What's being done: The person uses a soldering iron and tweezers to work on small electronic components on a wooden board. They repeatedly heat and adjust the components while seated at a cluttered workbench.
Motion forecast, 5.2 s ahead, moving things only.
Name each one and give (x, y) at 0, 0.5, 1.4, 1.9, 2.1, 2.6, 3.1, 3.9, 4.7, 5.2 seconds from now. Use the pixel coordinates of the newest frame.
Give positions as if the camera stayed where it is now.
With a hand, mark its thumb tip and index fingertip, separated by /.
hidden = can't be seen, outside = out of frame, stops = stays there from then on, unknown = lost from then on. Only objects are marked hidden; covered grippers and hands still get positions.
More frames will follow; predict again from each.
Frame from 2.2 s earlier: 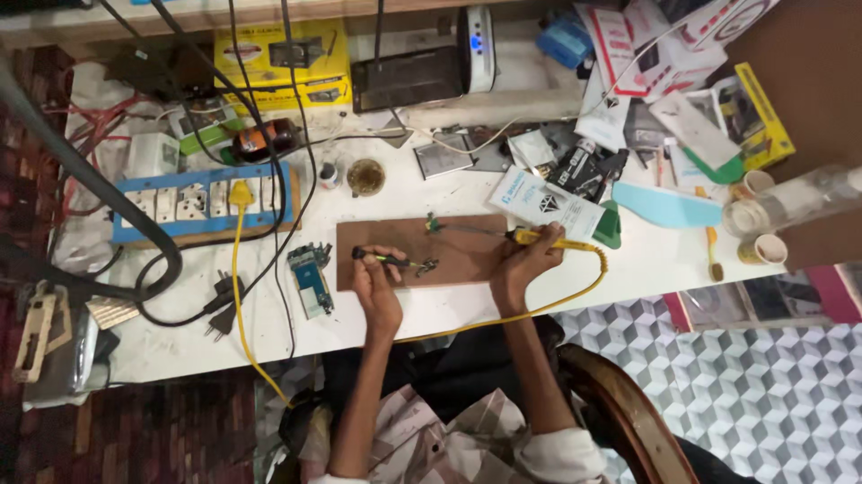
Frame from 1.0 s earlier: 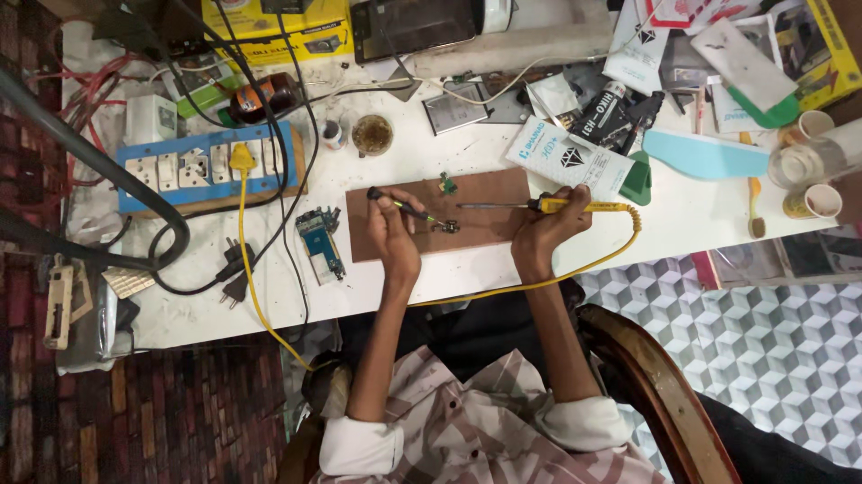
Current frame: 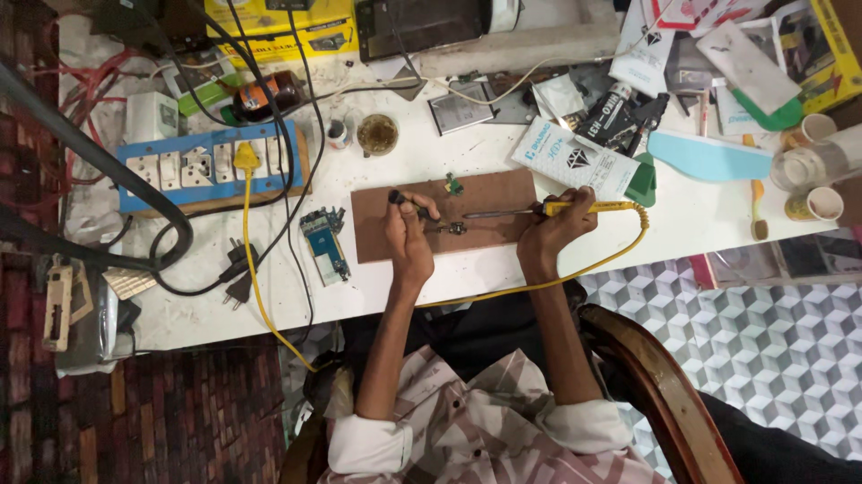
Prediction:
yellow soldering iron: (552, 208) (551, 210) (548, 203) (534, 207) (537, 207) (540, 203) (542, 203) (543, 208) (531, 203) (526, 198)
right hand: (589, 191)/(565, 204) (588, 191)/(564, 205) (584, 181)/(564, 197) (571, 181)/(551, 197) (567, 182)/(550, 195) (576, 186)/(557, 197) (576, 187)/(555, 200) (581, 190)/(562, 203) (562, 175)/(549, 183) (554, 163)/(546, 188)

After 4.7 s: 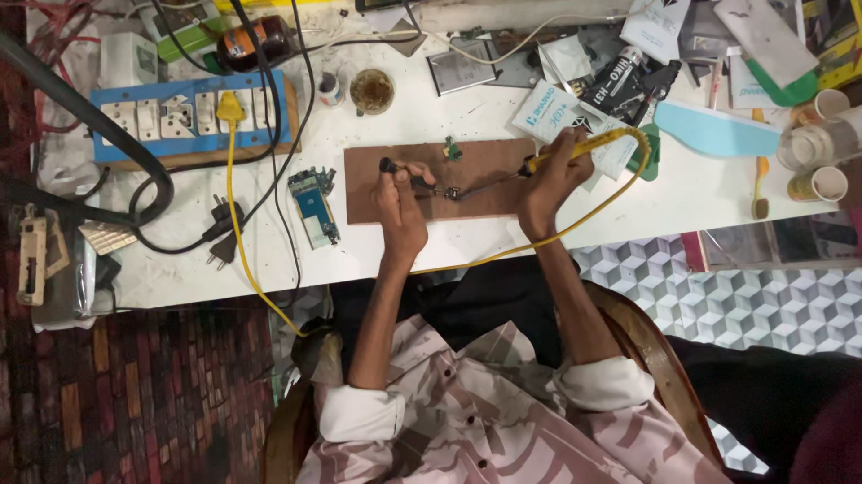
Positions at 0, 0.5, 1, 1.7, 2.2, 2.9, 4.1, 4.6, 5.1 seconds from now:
yellow soldering iron: (535, 164) (530, 158) (513, 163) (493, 181) (493, 186) (503, 167) (496, 173) (502, 161) (500, 174)
right hand: (569, 134)/(555, 143) (562, 121)/(551, 147) (505, 138)/(514, 163) (468, 162)/(492, 181) (470, 163)/(492, 182) (469, 162)/(492, 162) (483, 169)/(499, 166) (483, 164)/(499, 168) (486, 186)/(504, 195)

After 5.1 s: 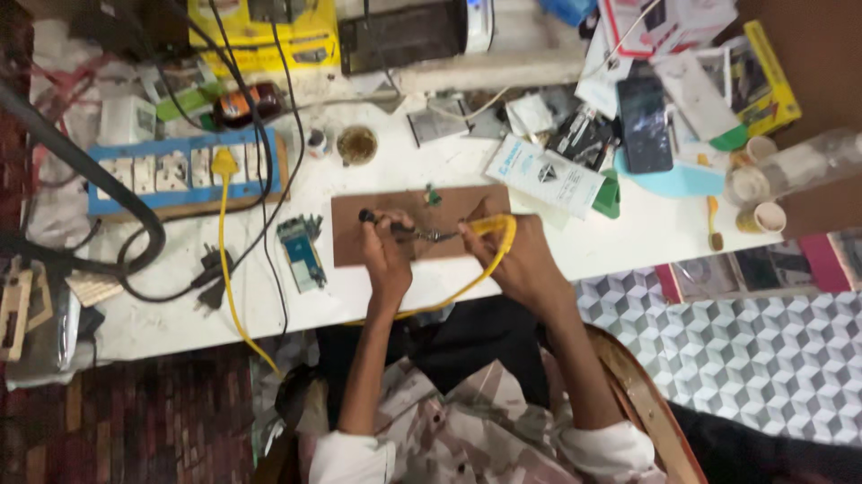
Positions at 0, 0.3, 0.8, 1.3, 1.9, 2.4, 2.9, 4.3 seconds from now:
yellow soldering iron: (477, 226) (477, 222) (478, 220) (499, 229) (463, 160) (419, 168) (406, 168) (402, 176)
thin black and green tweezers-like tool: (389, 225) (392, 225) (394, 230) (392, 235) (375, 229) (370, 228) (377, 227) (388, 231)
left hand: (381, 220)/(398, 221) (390, 222)/(399, 226) (388, 223)/(399, 224) (387, 228)/(400, 228) (369, 231)/(381, 222) (366, 228)/(379, 221) (369, 224)/(379, 220) (376, 222)/(388, 219)
right hand: (465, 237)/(482, 244) (464, 231)/(479, 234) (456, 229)/(474, 225) (502, 225)/(507, 226) (461, 173)/(462, 161) (420, 178)/(416, 161) (408, 179)/(405, 163) (417, 188)/(404, 170)

